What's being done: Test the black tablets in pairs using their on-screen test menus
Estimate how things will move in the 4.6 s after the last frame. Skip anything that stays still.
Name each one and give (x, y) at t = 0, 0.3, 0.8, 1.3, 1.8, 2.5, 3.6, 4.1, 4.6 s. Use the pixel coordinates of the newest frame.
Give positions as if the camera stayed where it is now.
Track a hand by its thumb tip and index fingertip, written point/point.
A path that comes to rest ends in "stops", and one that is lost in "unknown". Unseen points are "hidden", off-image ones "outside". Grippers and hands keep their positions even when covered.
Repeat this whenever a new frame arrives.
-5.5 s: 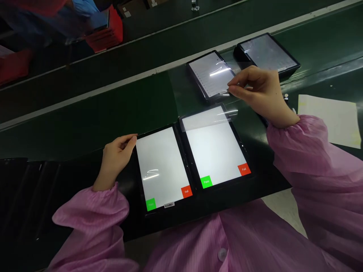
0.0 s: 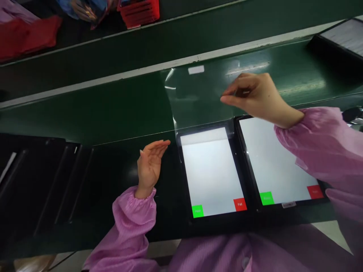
clear protective film: (199, 102) (202, 104) (215, 174) (215, 174) (215, 174) (215, 174) hidden hidden hidden
left hand: (140, 149)/(161, 143) (177, 207)/(174, 179) (211, 252)/(179, 217) (195, 217)/(186, 195) (201, 218)/(194, 193) (159, 125)/(174, 124) (172, 126)/(188, 129) (176, 126)/(190, 130) (174, 130)/(178, 131)
right hand: (219, 101)/(222, 101) (230, 105)/(230, 102) (262, 231)/(239, 211) (297, 204)/(282, 193) (296, 191)/(281, 179) (317, 90)/(268, 102) unknown

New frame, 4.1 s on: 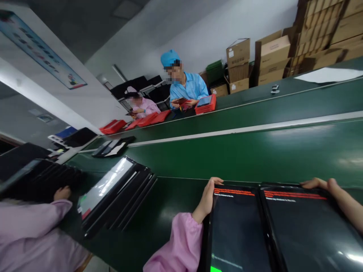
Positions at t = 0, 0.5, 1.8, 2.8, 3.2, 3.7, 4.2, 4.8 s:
left hand: (210, 177)/(221, 183) (208, 180)/(212, 181) (221, 200)/(222, 191) (220, 205)/(223, 196) (206, 184)/(209, 177) (211, 185)/(211, 177) (217, 196)/(214, 176) (221, 200)/(216, 175)

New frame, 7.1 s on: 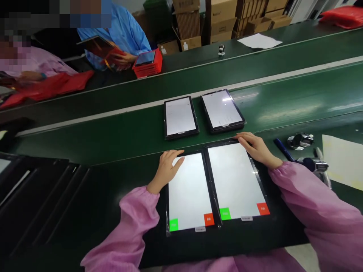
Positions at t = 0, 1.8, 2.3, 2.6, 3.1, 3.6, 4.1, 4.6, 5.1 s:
clear protective film: (237, 181) hidden hidden hidden (221, 225) (209, 204) (234, 182) (230, 130) (232, 130)
right hand: (237, 138)/(232, 142) (247, 135)/(240, 137) (239, 137)/(242, 146) (239, 139)/(240, 145) (238, 149)/(237, 143) (267, 185)/(254, 191) (255, 198)/(253, 211) (252, 120)/(254, 123) (253, 125)/(256, 128)

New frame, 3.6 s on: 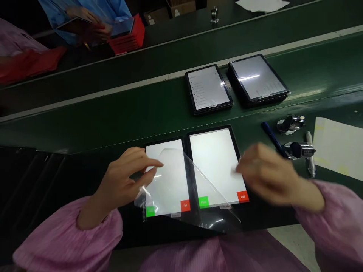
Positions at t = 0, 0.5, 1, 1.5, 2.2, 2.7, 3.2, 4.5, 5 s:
clear protective film: (181, 193) (214, 169) (212, 113) (214, 114) (209, 121) (208, 174) stops
clear protective film: (167, 178) (167, 178) (167, 178) (167, 178) (167, 178) (161, 232) (144, 217) (168, 131) (170, 134)
left hand: (155, 164)/(163, 169) (189, 138)/(198, 122) (173, 140)/(177, 138) (175, 140)/(178, 138) (177, 138)/(179, 138) outside (90, 246)/(98, 249) (174, 219)/(136, 200) (180, 214)/(178, 186)
right hand: (242, 174)/(226, 180) (230, 186)/(229, 198) (232, 99)/(236, 104) (230, 105)/(238, 109) (225, 112)/(232, 115) unknown

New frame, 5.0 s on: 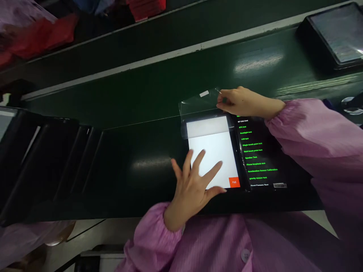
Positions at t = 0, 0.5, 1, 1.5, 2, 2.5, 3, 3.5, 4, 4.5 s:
clear protective film: (204, 113) (204, 112) (204, 96) (209, 109) (209, 114) (211, 123) (212, 151) stops
left hand: (224, 190)/(220, 163) (182, 169)/(176, 154) (212, 189)/(179, 170) (212, 189)/(178, 169) (212, 190)/(181, 168) (209, 189)/(180, 169) (201, 208)/(186, 191) (198, 188)/(194, 171) (183, 148)/(180, 133) (205, 121)/(201, 118)
right hand: (218, 107)/(217, 107) (219, 102)/(218, 104) (227, 93)/(235, 92) (237, 117)/(242, 117) (238, 122)/(243, 124) (240, 131)/(244, 134) (281, 190)/(259, 175) (287, 172)/(282, 158) (287, 109)/(277, 99) (278, 88)/(259, 109)

